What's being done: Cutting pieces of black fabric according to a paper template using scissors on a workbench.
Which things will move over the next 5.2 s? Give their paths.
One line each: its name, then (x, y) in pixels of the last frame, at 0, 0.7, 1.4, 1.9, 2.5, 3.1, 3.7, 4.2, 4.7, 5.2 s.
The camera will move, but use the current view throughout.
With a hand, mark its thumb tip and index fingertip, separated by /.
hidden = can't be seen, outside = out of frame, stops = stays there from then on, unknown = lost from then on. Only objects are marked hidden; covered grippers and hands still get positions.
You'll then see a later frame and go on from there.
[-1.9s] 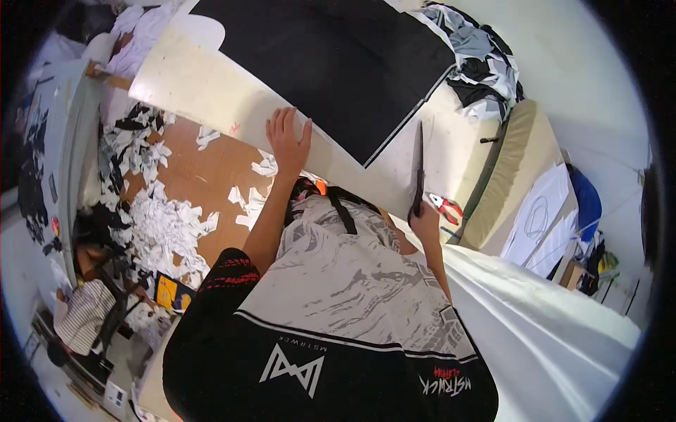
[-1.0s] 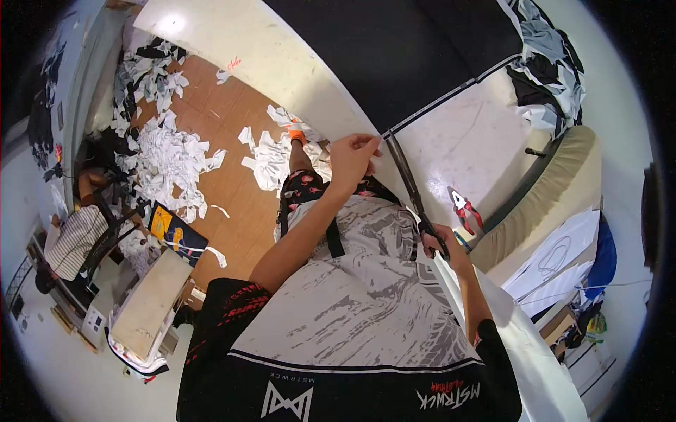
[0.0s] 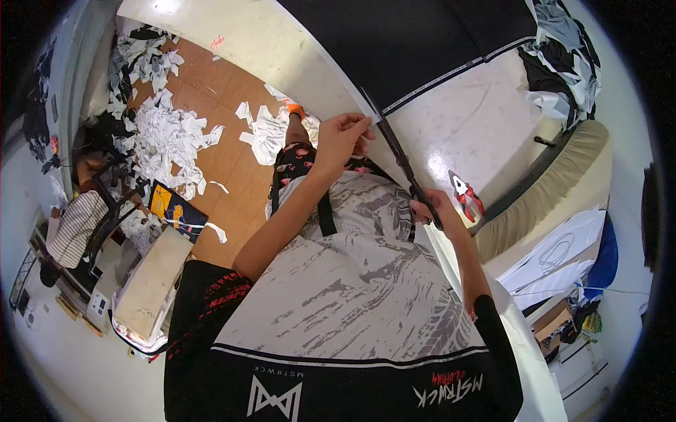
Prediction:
large black scissors: (402, 161) (407, 164) (395, 137) (386, 127) (375, 102) (379, 98) (371, 88) (358, 85) (358, 88) (348, 66)
white fabric offcut strip: (364, 108) (364, 109) (364, 106) (365, 112) (369, 119) (364, 118) (321, 43) (317, 44) (316, 46) (312, 40)
left hand: (368, 119)/(369, 122) (368, 120)/(369, 123) (368, 120)/(370, 123) (371, 126)/(374, 128) (375, 131)/(377, 133) (359, 130)/(362, 132) (314, 29)/(316, 35) (307, 28)/(312, 34) (303, 31)/(309, 36) (301, 30)/(306, 35)
right hand: (409, 203)/(415, 208) (411, 203)/(424, 212) (404, 179)/(417, 186) (393, 167)/(406, 178) (381, 141)/(397, 155) (387, 140)/(406, 155) (380, 130)/(397, 145) (365, 125)/(383, 136) (361, 125)/(380, 137) (352, 103)/(370, 114)

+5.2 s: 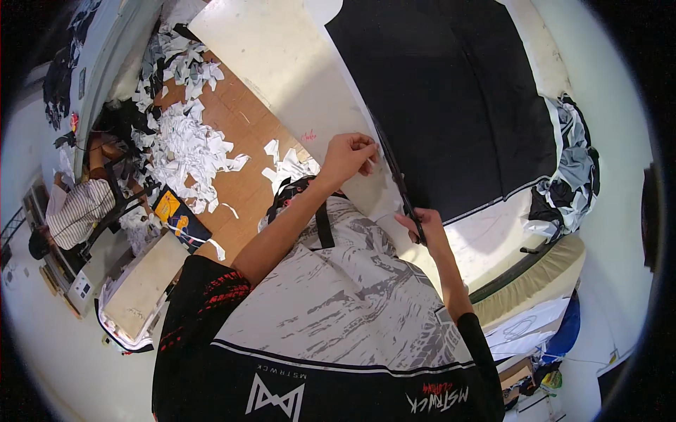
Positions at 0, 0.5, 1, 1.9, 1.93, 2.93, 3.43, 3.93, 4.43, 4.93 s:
large black scissors: (400, 183) (397, 170) (388, 149) (370, 109) (370, 106) (395, 172) (472, 196) (459, 237) (347, 219) (324, 176)
white fabric offcut strip: (378, 150) (381, 155) (377, 146) (366, 133) (367, 132) (336, 104) (283, 108) (320, 86) stops
left hand: (375, 144)/(376, 147) (376, 148)/(377, 152) (375, 146)/(376, 152) (371, 151)/(375, 152) (373, 150)/(375, 152) (316, 114)/(321, 115) (268, 150)/(268, 154) (281, 89)/(269, 79) (306, 77)/(282, 36) unknown
right hand: (397, 217)/(407, 227) (392, 205)/(405, 215) (385, 183)/(396, 195) (371, 142)/(380, 157) (371, 140)/(380, 154) (382, 208)/(398, 220) (447, 221)/(457, 221) (434, 263)/(438, 260) (330, 256)/(332, 266) (301, 202)/(296, 211)

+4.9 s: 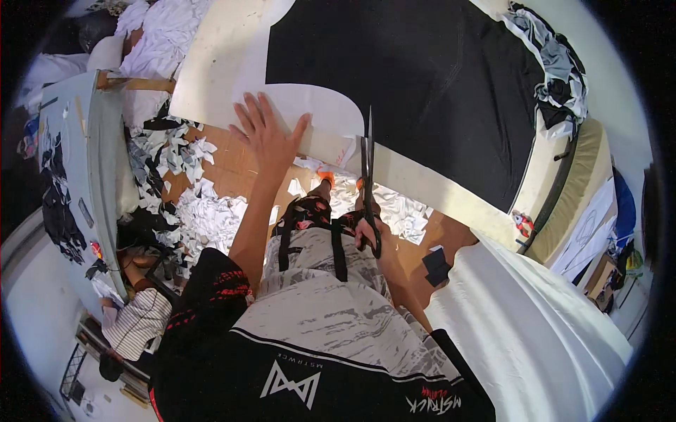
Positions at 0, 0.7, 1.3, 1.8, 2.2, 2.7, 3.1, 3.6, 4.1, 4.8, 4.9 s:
large black scissors: (368, 188) (371, 181) (385, 180) (381, 152) (395, 144) (386, 119) (378, 108) (362, 96) (337, 86) (283, 87) (296, 89)
white fabric offcut strip: (330, 116) (330, 116) (330, 116) (330, 116) (330, 116) (330, 116) (330, 116) (330, 116) (330, 116) (330, 116) (308, 120)
right hand: (360, 221)/(358, 231) (365, 213)/(367, 229) (386, 218)/(396, 230) (389, 188)/(403, 201) (409, 175)/(425, 184) (404, 146)/(423, 151) (398, 131)/(422, 132) (388, 117)/(411, 115) (364, 106)/(391, 101) (309, 115)/(339, 115) (325, 127)/(349, 129)

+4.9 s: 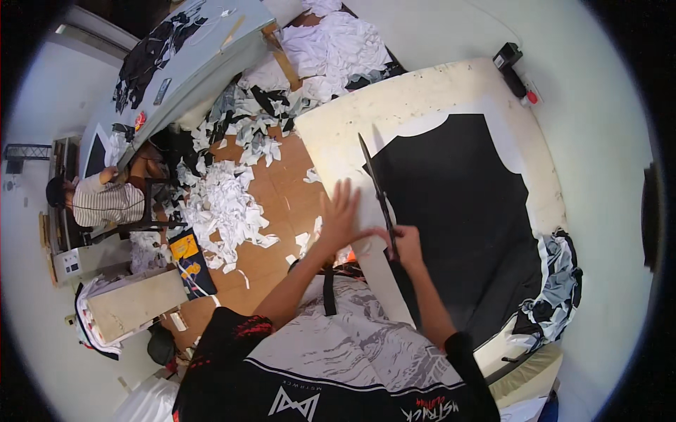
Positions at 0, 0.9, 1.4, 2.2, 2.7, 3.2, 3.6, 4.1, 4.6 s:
large black scissors: (380, 196) (417, 110) (422, 107) hidden hidden hidden (431, 100) stops
white fabric offcut strip: (368, 216) (323, 158) (322, 156) (322, 156) (322, 156) (322, 156) (322, 156) hidden hidden
small green object: hidden hidden hidden hidden (414, 117) (415, 124) (362, 100) (350, 60) outside
left hand: (375, 237)/(359, 189) (303, 107)/(308, 101) (312, 108)/(316, 101) (389, 105)/(393, 102) (396, 130)/(400, 127) (419, 121)/(416, 121) (357, 96)/(357, 97) (348, 59)/(351, 63) (353, 93)/(355, 92)
right hand: (376, 232)/(387, 244) (391, 112)/(392, 115) (386, 102)/(405, 109) (406, 88)/(425, 98) (400, 98)/(422, 119) (397, 110)/(418, 132) (401, 86)/(422, 92) (356, 60)/(362, 63) outside

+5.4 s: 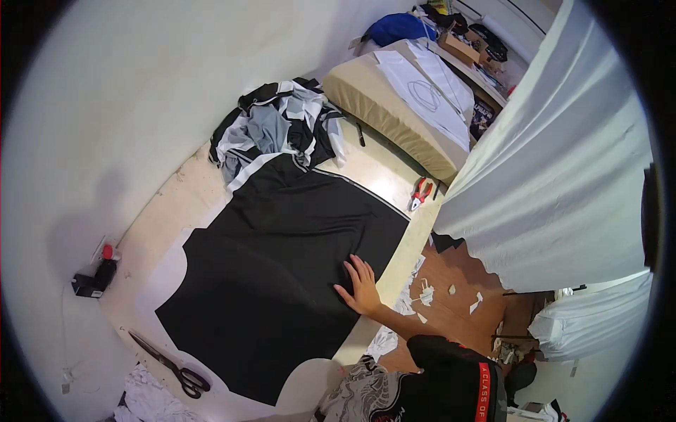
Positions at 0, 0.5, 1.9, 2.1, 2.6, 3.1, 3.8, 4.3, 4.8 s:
large black scissors: (174, 368) (174, 368) (160, 358) (165, 362) (335, 417) (319, 416) (310, 417) (314, 414) (303, 416)
black fabric shirt panel: (285, 269) (281, 272) (253, 337) stops
left hand: outside (232, 418)/(225, 418) outside outside (257, 417)/(233, 409) (264, 418)/(233, 404) unknown
right hand: (338, 287)/(347, 262) (343, 284)/(348, 264) (182, 381)/(185, 376) (175, 375)/(180, 379) outside outside outside outside outside

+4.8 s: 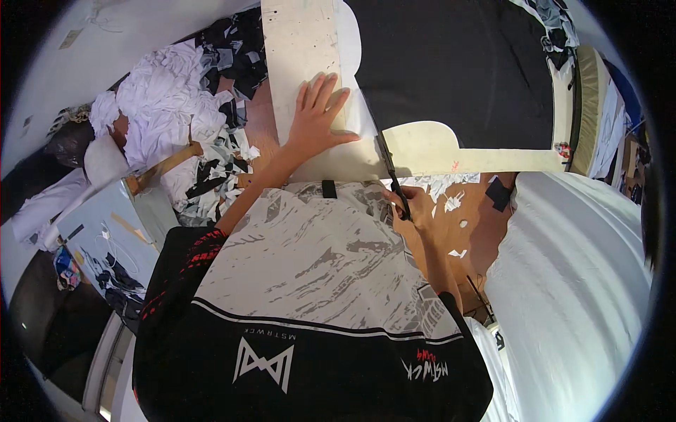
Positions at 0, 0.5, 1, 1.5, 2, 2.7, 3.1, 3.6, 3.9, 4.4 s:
large black scissors: (388, 160) (384, 146) (384, 147) (386, 153) (387, 186) (386, 166) (382, 159) stops
black fabric shirt panel: (452, 65) (452, 65) (452, 65) (452, 65) (441, 47) (456, 70) stops
left hand: (358, 137)/(348, 93) (359, 141)/(350, 96) (360, 142)/(351, 96) (361, 136)/(352, 93) (425, 144)/(430, 105) (375, 103)/(373, 83) (376, 108)/(373, 88) (376, 106)/(373, 86) (370, 107)/(368, 86) (363, 112)/(353, 83)
right hand: (386, 191)/(390, 201) (380, 184)/(388, 195) (380, 183)/(389, 194) (382, 185)/(389, 197) (381, 223)/(387, 229) (379, 195)/(377, 211) (370, 181)/(370, 199) (371, 183)/(370, 198) (375, 192)/(381, 207) (380, 191)/(383, 202)

